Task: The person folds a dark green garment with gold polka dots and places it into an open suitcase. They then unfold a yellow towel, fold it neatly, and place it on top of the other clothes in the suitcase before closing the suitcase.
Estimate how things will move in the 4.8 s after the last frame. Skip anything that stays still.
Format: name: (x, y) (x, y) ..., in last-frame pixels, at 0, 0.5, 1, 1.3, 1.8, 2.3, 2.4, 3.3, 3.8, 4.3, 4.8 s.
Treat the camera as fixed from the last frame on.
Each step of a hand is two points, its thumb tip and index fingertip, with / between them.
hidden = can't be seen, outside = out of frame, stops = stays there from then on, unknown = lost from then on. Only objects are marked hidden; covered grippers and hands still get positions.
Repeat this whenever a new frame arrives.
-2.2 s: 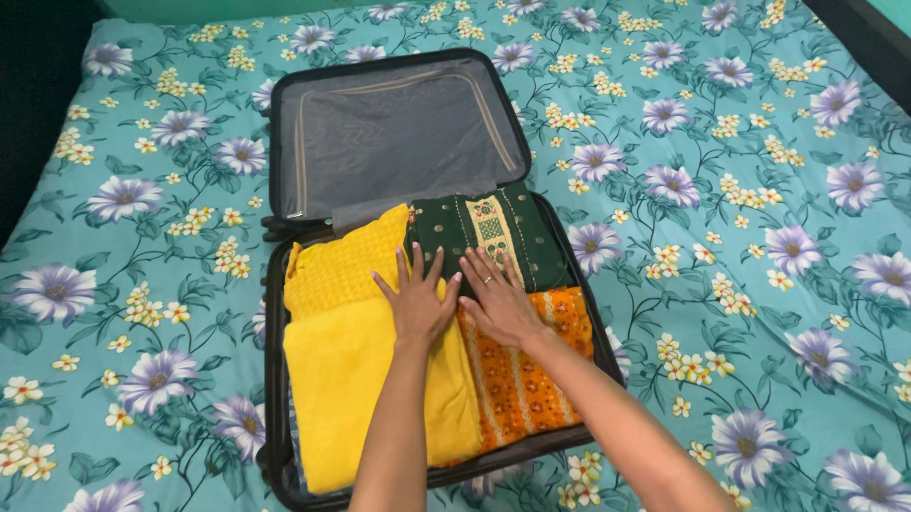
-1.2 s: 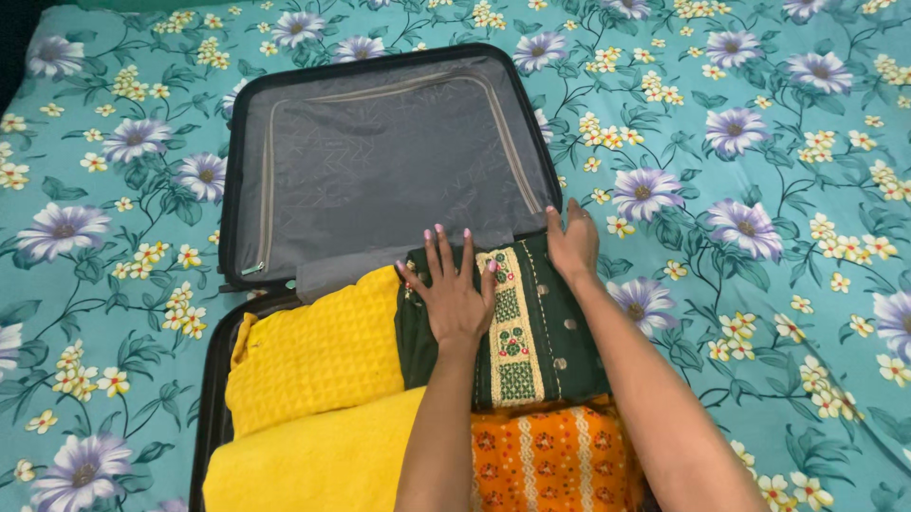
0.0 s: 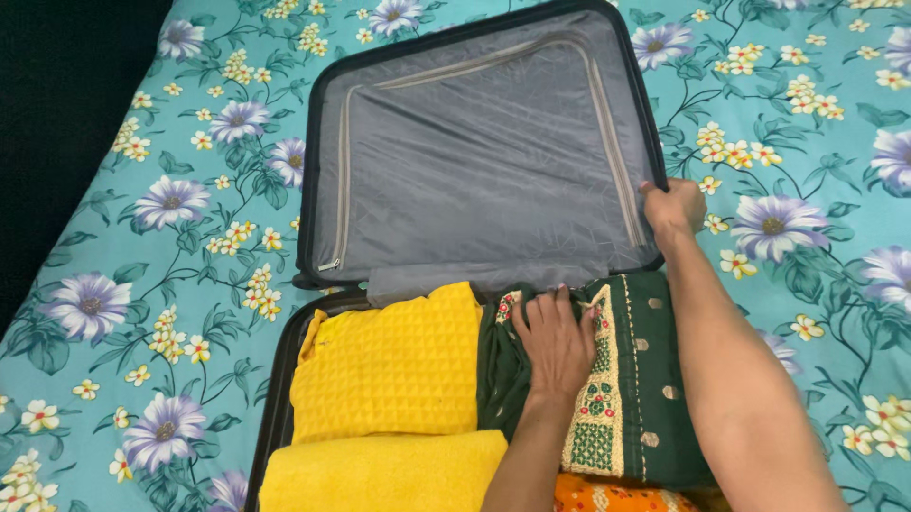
blue hard-shell suitcase: (477, 277) (481, 266) (483, 237) (463, 234) (446, 375) (442, 467) (446, 466) (455, 440) (460, 458) (431, 458) (455, 449)
left hand: (589, 310)/(557, 284) (577, 311)/(557, 297) (577, 308)/(559, 285) (625, 357)/(624, 309) outside outside outside outside outside outside outside
right hand: (643, 186)/(655, 190) (678, 164)/(683, 181) (704, 209)/(715, 204) (703, 222)/(722, 206) (736, 313)/(721, 283) (873, 478)/(806, 451) (870, 490)/(811, 481) outside/(771, 494) outside/(754, 500) outside outside

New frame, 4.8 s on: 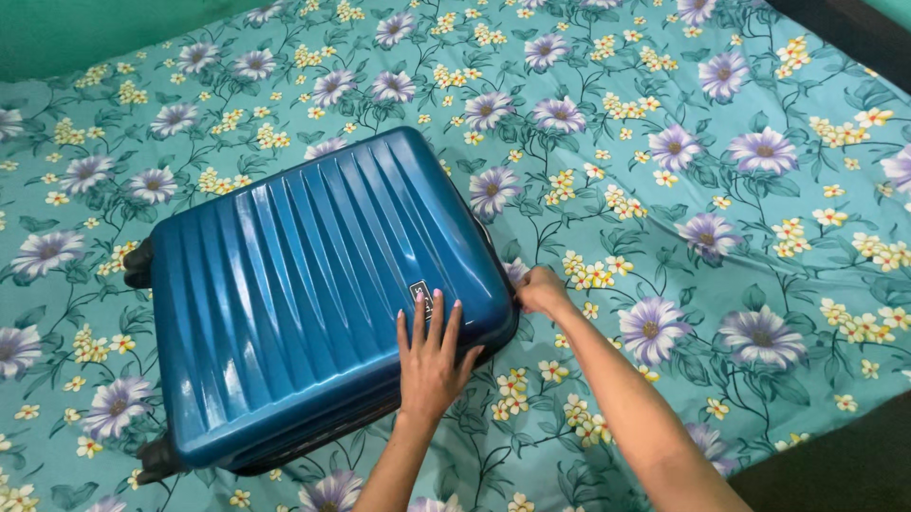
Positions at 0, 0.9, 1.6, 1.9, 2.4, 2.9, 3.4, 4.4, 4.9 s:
left hand: (476, 350)/(458, 299) (451, 189)/(409, 164) (427, 159)/(395, 159) (433, 160)/(391, 151) (427, 163)/(390, 155) (426, 160)/(395, 159) (428, 164)/(398, 163) (451, 191)/(402, 156) (463, 195)/(403, 162)
right hand: (520, 293)/(519, 297) (458, 217)/(452, 210) (417, 181)/(410, 185) (405, 186)/(396, 190) (397, 188)/(392, 194) (415, 184)/(414, 188) (461, 190)/(454, 192) (481, 226)/(472, 220) (513, 273)/(500, 261)

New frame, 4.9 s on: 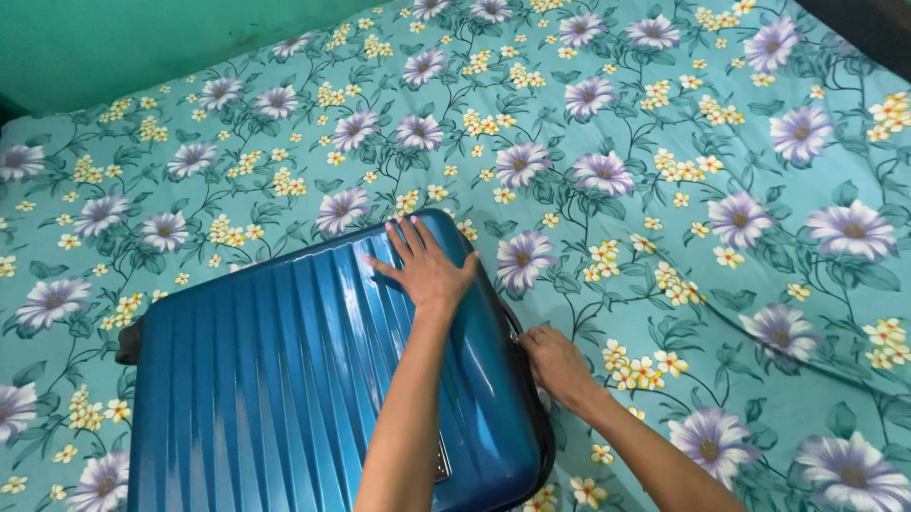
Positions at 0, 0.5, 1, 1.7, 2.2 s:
blue hard-shell suitcase: (327, 384) (327, 384) (327, 384) (391, 336) (388, 328)
left hand: (480, 259)/(410, 216) (494, 336)/(455, 270) (505, 367)/(454, 308) (429, 472)/(395, 410) (322, 498)/(270, 439)
right hand: (535, 355)/(521, 338) (536, 383)/(523, 365) (550, 473)/(562, 426) (548, 445)/(580, 402) (516, 364)/(545, 323)

